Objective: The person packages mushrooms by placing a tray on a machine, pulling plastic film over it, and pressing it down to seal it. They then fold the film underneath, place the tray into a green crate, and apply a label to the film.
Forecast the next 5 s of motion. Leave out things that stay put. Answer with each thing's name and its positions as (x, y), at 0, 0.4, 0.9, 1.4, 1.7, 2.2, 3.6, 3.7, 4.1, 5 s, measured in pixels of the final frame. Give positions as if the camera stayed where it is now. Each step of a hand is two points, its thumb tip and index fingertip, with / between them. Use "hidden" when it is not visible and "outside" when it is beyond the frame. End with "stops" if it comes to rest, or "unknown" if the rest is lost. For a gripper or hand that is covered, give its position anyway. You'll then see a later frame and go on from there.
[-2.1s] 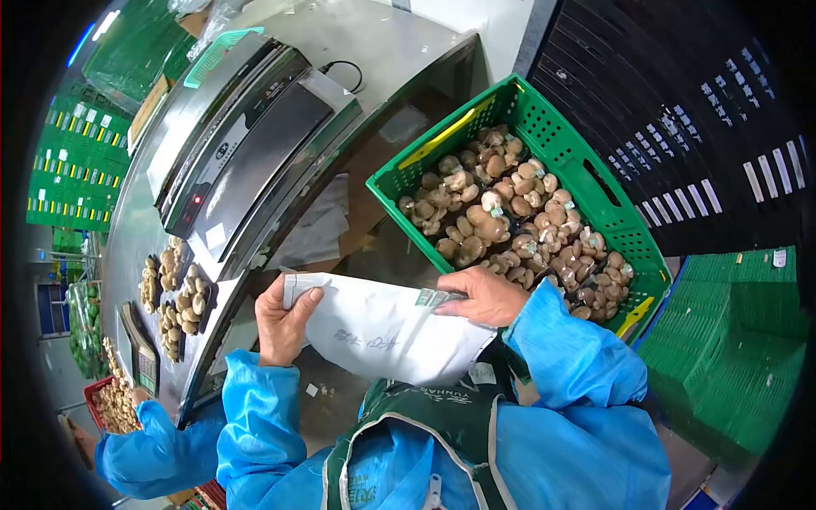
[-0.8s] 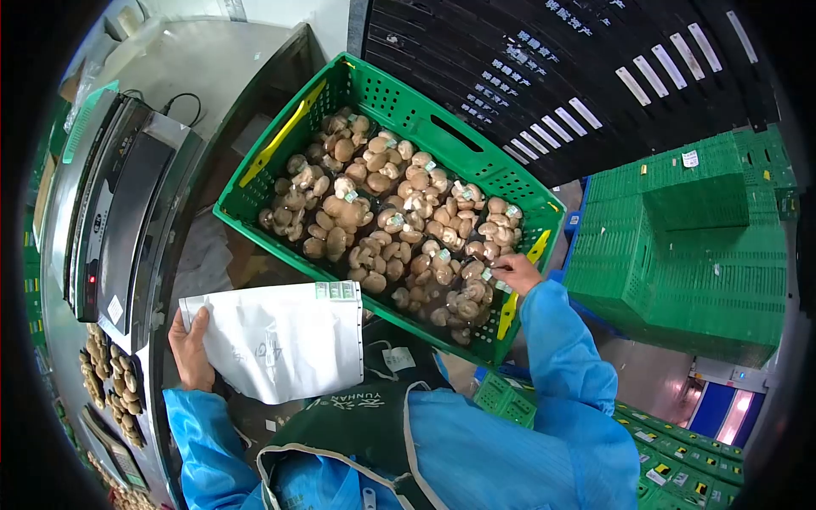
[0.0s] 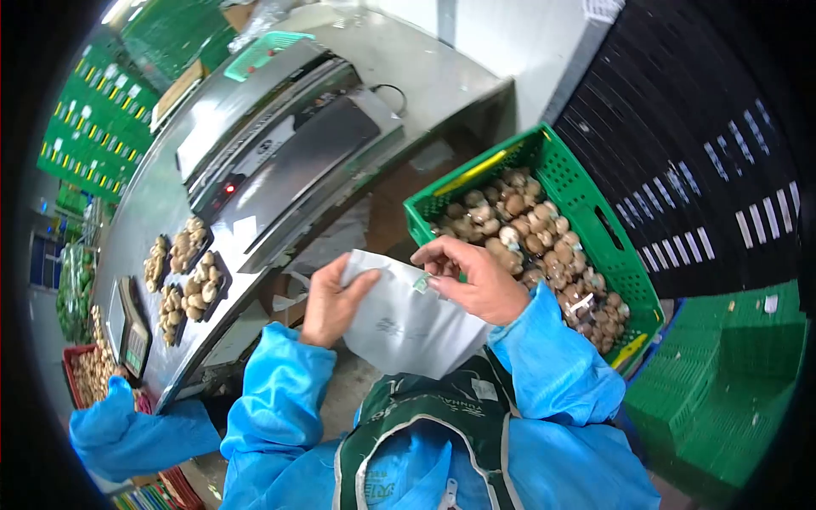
white label sheet: (405, 319) (382, 310) (347, 290) (322, 258) (339, 200) (395, 131) (415, 86) (410, 94) (428, 91) (428, 91)
left hand: (376, 275)/(376, 267) (339, 273)/(344, 260) (275, 257)/(283, 245) (251, 214)/(260, 201) (291, 140)/(300, 133) (394, 59)/(399, 60) (411, 32)/(414, 30) (402, 40)/(402, 32) (373, 53)/(383, 39) (178, 308)/(187, 306)
right hand: (439, 286)/(425, 264) (368, 267)/(352, 240) (334, 250)/(311, 217) (304, 221)/(272, 182) (349, 150)/(329, 99) (442, 74)/(437, 32) (580, 234)/(591, 230) (580, 300)/(587, 298) (560, 269)/(560, 265) (232, 261)/(231, 255)

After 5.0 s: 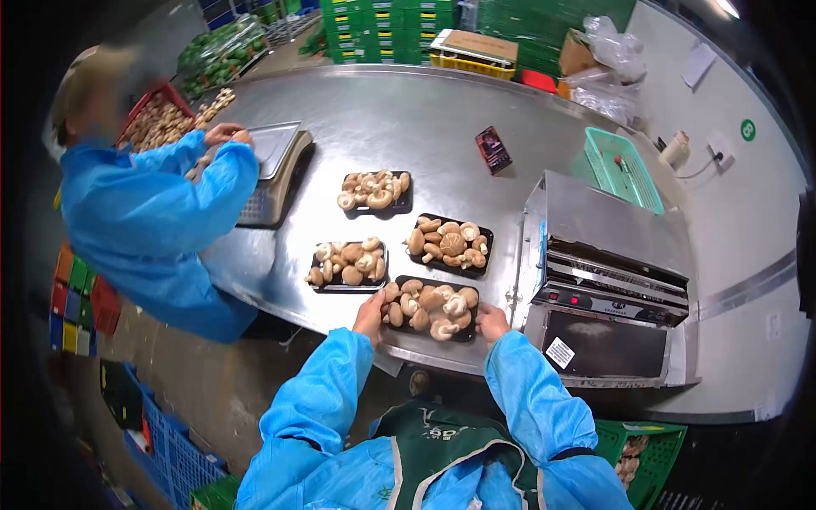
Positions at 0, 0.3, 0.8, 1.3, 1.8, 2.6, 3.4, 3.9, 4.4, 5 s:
black tray of mushrooms: (431, 309) (434, 306) (460, 287) (608, 240) (632, 231) (642, 228) (614, 232) (645, 264) (621, 337) (601, 373)
clear plastic film: hidden hidden hidden hidden hidden (639, 263) (617, 222) (644, 263) (615, 336) (597, 366)
left hand: (381, 289)/(391, 297) (385, 287)/(392, 289) (406, 258)/(408, 251) (567, 196)/(568, 200) (602, 205)/(596, 210) (601, 258)/(605, 259) (586, 192)/(595, 180) (619, 231)/(619, 246) (574, 313)/(577, 320) (570, 323)/(563, 326)
right hand: (478, 317)/(477, 306) (477, 323)/(479, 312) (508, 304)/(512, 291) (635, 260)/(632, 250) (650, 245)/(646, 239) (677, 277)/(677, 273) (650, 218)/(642, 199) (674, 256)/(662, 262) (657, 336)/(645, 339) (632, 387)/(624, 391)

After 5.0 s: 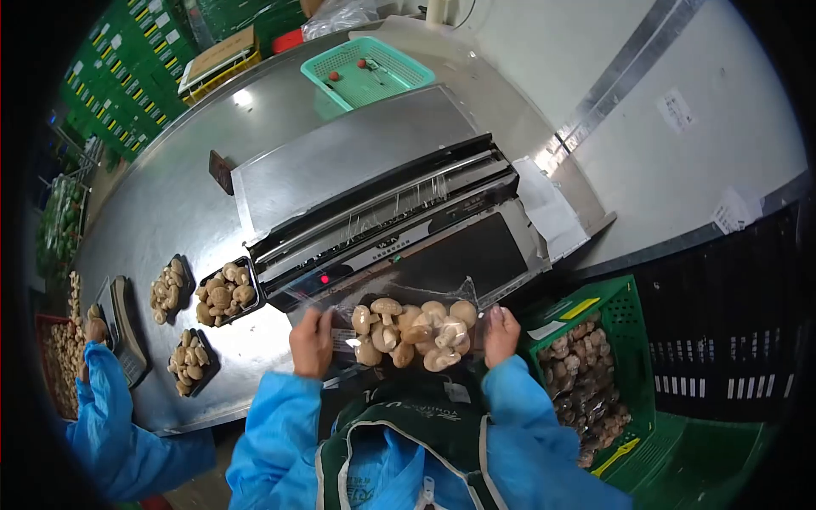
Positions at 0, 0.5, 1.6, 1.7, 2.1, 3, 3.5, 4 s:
black tray of mushrooms: (412, 334) (413, 403) (479, 411) (524, 395) (608, 343) hidden hidden hidden
black tray of mushrooms: (94, 321) (94, 321) (94, 321) (94, 321) (94, 321) (94, 321) (258, 353) (283, 185)
clear plastic film: (408, 325) (413, 397) (477, 410) (522, 394) (603, 342) hidden hidden hidden
left hand: (326, 313)/(324, 319) (357, 376)/(373, 371) (432, 379)/(455, 358) (505, 353)/(516, 340) (590, 344)/(583, 324) (215, 382)/(211, 377) (200, 360)/(210, 351) (188, 207)/(213, 199)
right hand: (494, 306)/(485, 316) (437, 403)/(437, 400) (502, 432)/(498, 397) (527, 426)/(544, 382) (611, 350)/(606, 354) (340, 404)/(329, 375) (251, 360)/(262, 325) (316, 146)/(320, 144)

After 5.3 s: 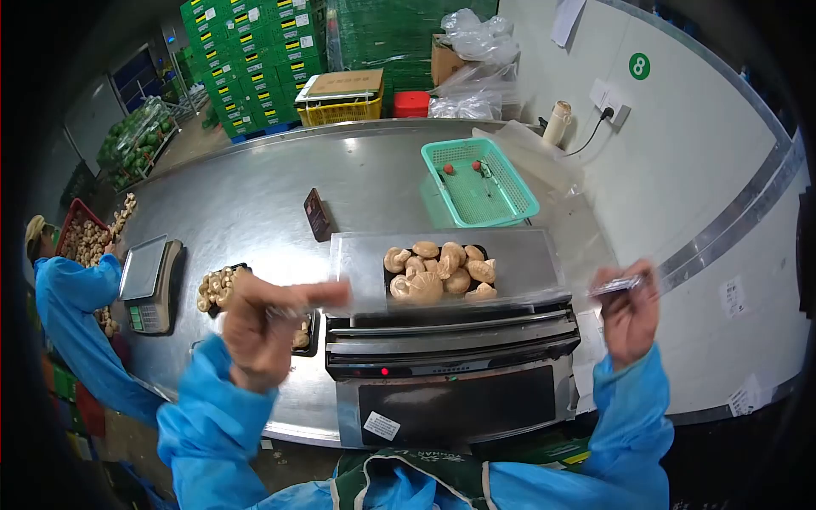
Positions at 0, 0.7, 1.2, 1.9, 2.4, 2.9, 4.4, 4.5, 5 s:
black tray of mushrooms: (440, 273) (440, 277) (447, 408) (446, 407) (446, 437) outside outside outside (580, 483)
clear plastic film: (453, 306) (440, 270) (447, 406) (447, 403) (449, 433) outside outside outside (579, 482)
left hand: (309, 298)/(312, 296) (387, 259)/(394, 245) (387, 389)/(402, 396) (383, 395)/(382, 403) (394, 397)/(387, 393) (400, 498)/(411, 483) (600, 498)/(598, 501) (600, 509)/(597, 501) (520, 488)/(518, 481)
right hand: (626, 280)/(624, 275) (494, 259)/(482, 243) (503, 379)/(489, 390) (518, 394)/(507, 403) (511, 434)/(500, 433) outside outside outside (586, 501)/(585, 504)

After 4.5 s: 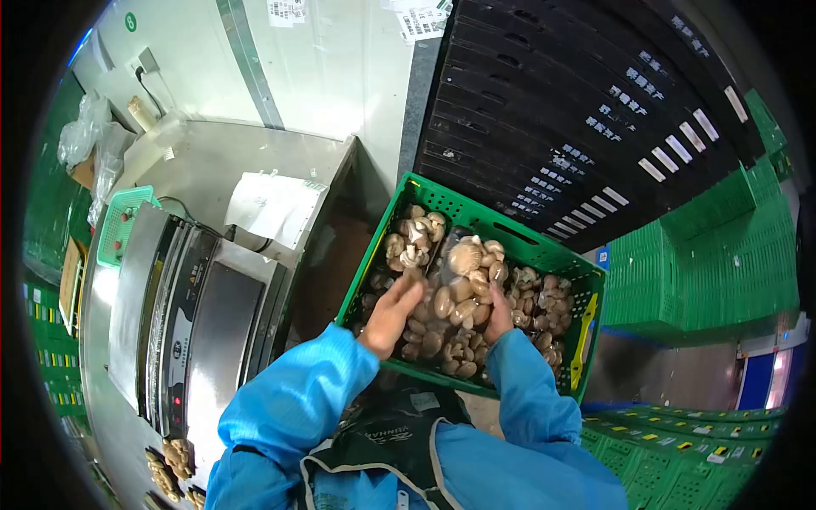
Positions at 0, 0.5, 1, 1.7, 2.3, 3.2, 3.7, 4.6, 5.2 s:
black tray of mushrooms: (467, 282) (439, 260) (431, 263) hidden hidden hidden hidden hidden hidden
black tray of mushrooms: (179, 456) (179, 456) (179, 456) (179, 456) (181, 438) (121, 389) (121, 326) stops
clear plastic film: (467, 282) (439, 260) (431, 263) hidden hidden hidden hidden hidden hidden
brown mushroom: hidden hidden hidden hidden hidden (126, 422) (125, 362) (123, 370) (119, 359)
left hand: (416, 284)/(419, 275) (285, 371)/(293, 362) (241, 433)/(248, 423) (224, 493)/(222, 486) (164, 454)/(173, 453) (98, 420)/(107, 413) (102, 371)/(114, 361) (117, 375)/(118, 370) (109, 357)/(113, 357)
right hand: (491, 282)/(475, 278) (467, 264)/(480, 262) (442, 258)/(451, 256) (252, 334)/(249, 319) (176, 427)/(175, 411) (117, 351)/(118, 345) (130, 270)/(132, 271) (160, 280)/(151, 297) (156, 288)/(149, 295)

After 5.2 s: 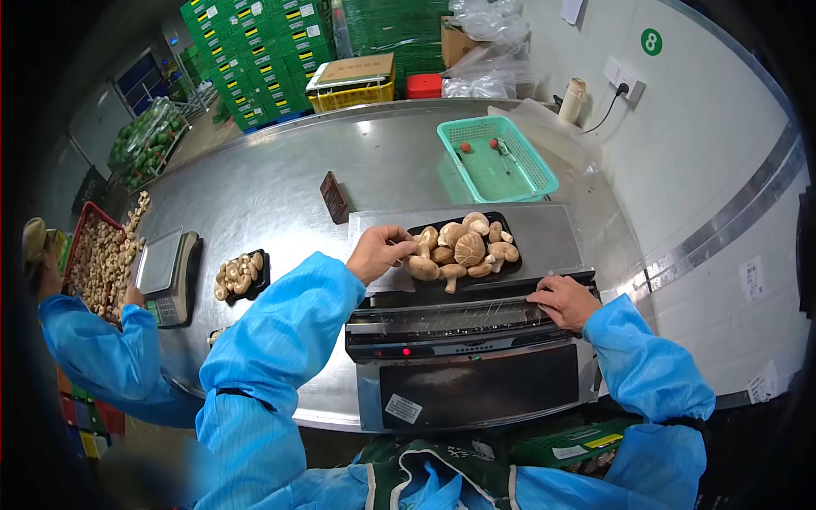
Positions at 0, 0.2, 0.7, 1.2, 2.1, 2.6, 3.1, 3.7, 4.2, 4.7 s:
black tray of mushrooms: (462, 249) (462, 249) (462, 249) (462, 249) (462, 248) (463, 402) (465, 393) (465, 416) (434, 497) outside
clear plastic film: (459, 315) (459, 315) (458, 315) (480, 315) (461, 242) (463, 399) (464, 387) (472, 406) (442, 493) outside
brown mushroom: (422, 265) (425, 266) (423, 271) (423, 271) (421, 276) (420, 421) (420, 408) (419, 407) hidden hidden
left hand: (415, 247)/(413, 248) (431, 268)/(432, 251) (357, 318)/(377, 314) (407, 338)/(408, 341) (412, 232)/(423, 213) (414, 377)/(429, 387) (402, 385)/(405, 393) (426, 372)/(417, 372) (417, 455)/(428, 449) outside
right hand: (545, 307)/(532, 299) (545, 305)/(533, 298) (565, 305)/(535, 299) (573, 292)/(572, 291) (512, 228)/(499, 213) (521, 379)/(509, 384) (536, 372)/(527, 380) (533, 418)/(527, 419) (475, 500)/(461, 498) outside

